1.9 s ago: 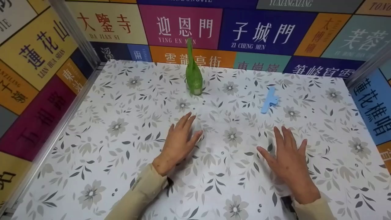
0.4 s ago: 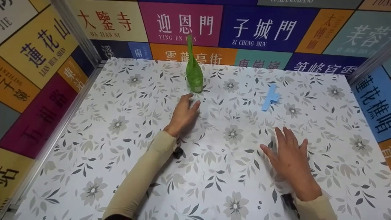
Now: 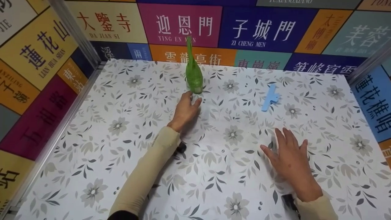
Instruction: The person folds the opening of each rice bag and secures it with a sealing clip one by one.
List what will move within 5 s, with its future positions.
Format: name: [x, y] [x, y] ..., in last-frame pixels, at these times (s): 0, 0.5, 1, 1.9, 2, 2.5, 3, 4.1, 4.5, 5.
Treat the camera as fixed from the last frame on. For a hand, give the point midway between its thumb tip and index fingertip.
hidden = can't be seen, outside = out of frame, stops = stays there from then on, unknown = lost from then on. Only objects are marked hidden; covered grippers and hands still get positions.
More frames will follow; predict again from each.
green rice bag: [194, 73] [194, 73] [194, 73] [194, 72] [194, 72] [197, 72] [198, 72] [202, 70] [211, 72] [218, 78]
left hand: [200, 92] [200, 88] [197, 82] [197, 76] [197, 76] [198, 76] [201, 77] [205, 78] [211, 81] [218, 86]
right hand: [272, 134] [272, 135] [272, 135] [272, 135] [272, 135] [271, 133] [269, 132] [263, 128] [262, 128] [260, 128]

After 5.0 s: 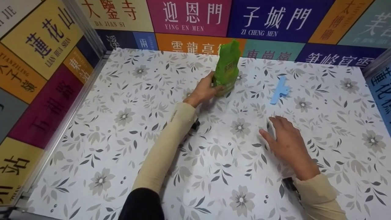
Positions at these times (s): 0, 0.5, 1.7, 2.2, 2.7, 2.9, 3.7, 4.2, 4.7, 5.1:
green rice bag: [227, 69] [231, 72] [240, 80] [245, 84] [248, 85] stops
left hand: [226, 77] [231, 80] [238, 89] [242, 91] [245, 93] stops
right hand: [268, 121] [268, 121] [262, 115] [261, 111] [258, 105] [257, 99] [255, 91] stops

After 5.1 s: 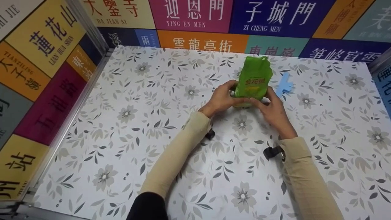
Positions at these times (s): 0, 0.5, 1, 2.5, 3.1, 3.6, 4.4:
green rice bag: [253, 82] [254, 83] [255, 86] [255, 93] [255, 96] [254, 99] [253, 102]
left hand: [248, 90] [249, 93] [250, 96] [251, 101] [250, 104] [250, 107] [249, 110]
right hand: [257, 89] [258, 92] [259, 95] [260, 102] [260, 106] [259, 108] [258, 112]

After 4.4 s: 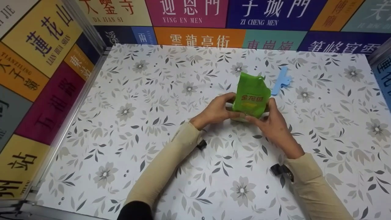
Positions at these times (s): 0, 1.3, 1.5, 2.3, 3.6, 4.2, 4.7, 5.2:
green rice bag: [251, 97] [251, 100] [251, 101] [250, 103] stops
left hand: [247, 105] [246, 107] [246, 109] stops
right hand: [256, 107] [256, 109] [256, 110] [256, 112] stops

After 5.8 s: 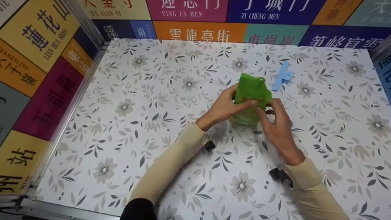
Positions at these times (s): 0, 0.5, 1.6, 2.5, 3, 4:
left hand: [259, 93] [260, 93] [259, 90] [260, 89] [261, 88] [264, 86]

